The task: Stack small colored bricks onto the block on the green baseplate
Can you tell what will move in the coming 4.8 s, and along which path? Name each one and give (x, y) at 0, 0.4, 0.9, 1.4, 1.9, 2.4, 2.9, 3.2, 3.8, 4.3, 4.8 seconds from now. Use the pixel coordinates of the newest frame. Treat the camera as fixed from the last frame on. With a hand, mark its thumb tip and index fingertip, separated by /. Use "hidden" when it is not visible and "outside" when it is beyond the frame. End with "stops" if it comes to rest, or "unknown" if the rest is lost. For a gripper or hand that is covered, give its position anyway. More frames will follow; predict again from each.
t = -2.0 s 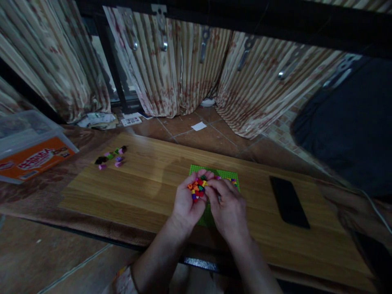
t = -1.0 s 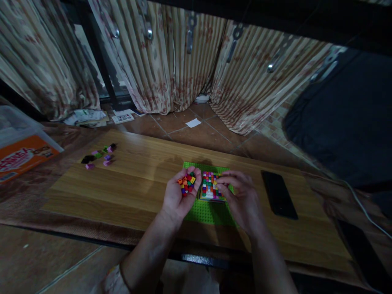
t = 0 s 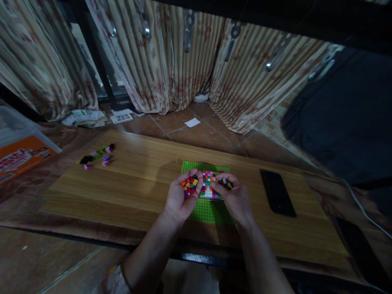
small yellow brick: hidden hidden (198, 182) (197, 182) (208, 174) (203, 179) (212, 174) (234, 175) (226, 185) (217, 183) (216, 183)
small yellow brick: hidden hidden hidden hidden hidden (191, 198) (189, 195) (184, 192) (186, 192) stops
left hand: (190, 173)/(193, 172) (189, 171)/(194, 169) (191, 170)/(200, 165) (191, 170)/(200, 165) (189, 172)/(193, 172) (204, 177)/(202, 183) (198, 178)/(199, 180) (192, 176)/(194, 177) (195, 176)/(198, 178) stops
right hand: (213, 183)/(215, 179) (219, 180)/(218, 176) (201, 185)/(196, 178) (199, 186)/(195, 177) (212, 180)/(207, 171) (206, 183)/(199, 175) (213, 180)/(211, 173) (231, 177)/(235, 175) (225, 187)/(229, 188) (221, 188)/(217, 185) (221, 185)/(216, 183)

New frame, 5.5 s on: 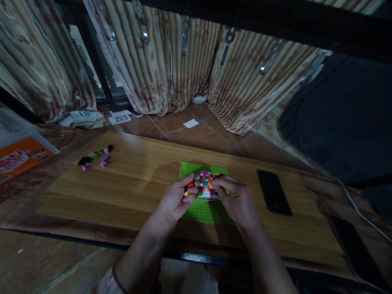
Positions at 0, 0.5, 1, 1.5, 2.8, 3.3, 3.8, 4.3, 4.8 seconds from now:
small green brick: (197, 177) (197, 177) (202, 180) (221, 176) (219, 184) (220, 183) (220, 183) (217, 184) hidden
right hand: (215, 184)/(208, 188) (220, 186)/(213, 182) (211, 186)/(206, 176) (225, 179)/(224, 176) (222, 188)/(220, 185) (223, 186)/(221, 185) (223, 186)/(219, 186) (222, 187)/(217, 188) (193, 200)/(186, 191)

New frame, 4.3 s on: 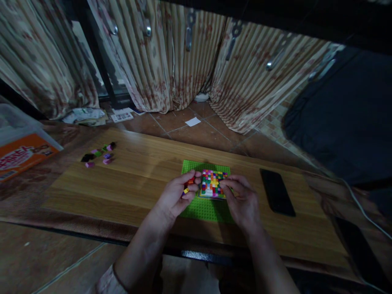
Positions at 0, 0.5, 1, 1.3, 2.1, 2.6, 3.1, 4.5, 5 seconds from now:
handful of small colored bricks: (190, 183) (192, 184) (194, 186) (197, 186) (191, 182) (194, 184) (191, 182) (197, 188) (200, 194)
small yellow brick: (186, 191) (191, 194) (215, 184) (229, 177) (208, 183) (234, 181) (223, 182) hidden hidden
small purple brick: hidden hidden hidden hidden (206, 181) (201, 174) (198, 172) (206, 178) (212, 185)
left hand: (195, 174)/(199, 175) (198, 175)/(201, 176) (199, 177)/(202, 177) (204, 177)/(206, 178) (209, 177)/(204, 185) (203, 176)/(201, 176) (199, 175)/(201, 175) (206, 179)/(207, 181) (211, 182)/(211, 189)
right hand: (225, 185)/(220, 186) (196, 198)/(189, 189) (221, 186)/(221, 182) (233, 182)/(232, 175) (212, 187)/(206, 183) (237, 183)/(236, 181) (225, 185)/(224, 182) (229, 185)/(228, 178) (212, 189)/(207, 182)

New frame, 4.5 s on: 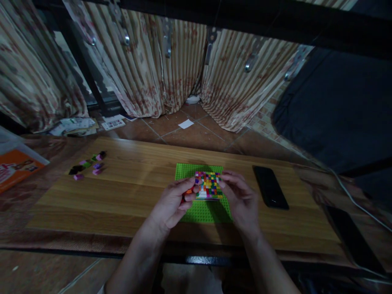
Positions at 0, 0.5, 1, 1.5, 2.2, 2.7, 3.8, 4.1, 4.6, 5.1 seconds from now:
handful of small colored bricks: (189, 192) (192, 198) (184, 191) (184, 189) (184, 189) (185, 189) (185, 189) (182, 187) (188, 188) (190, 188)
small purple brick: (197, 180) (203, 188) (233, 179) (219, 185) (222, 183) (220, 183) hidden hidden hidden hidden
small red brick: hidden hidden hidden hidden hidden hidden hidden hidden (195, 191) (205, 189)
left hand: (197, 182)/(198, 184) (201, 185)/(202, 191) (194, 180)/(197, 184) (192, 180)/(196, 182) (194, 180)/(194, 181) (194, 180)/(196, 181) (190, 178)/(194, 180) (181, 174)/(188, 174) (184, 174)/(190, 173) (185, 175)/(192, 172)
right hand: (220, 185)/(219, 179) (203, 192)/(198, 184) (228, 183)/(232, 181) (223, 188)/(219, 185) (223, 181)/(222, 183) (220, 181)/(220, 183) (234, 175)/(229, 180) (219, 188)/(216, 187) (198, 196)/(197, 188) (209, 193)/(207, 192)

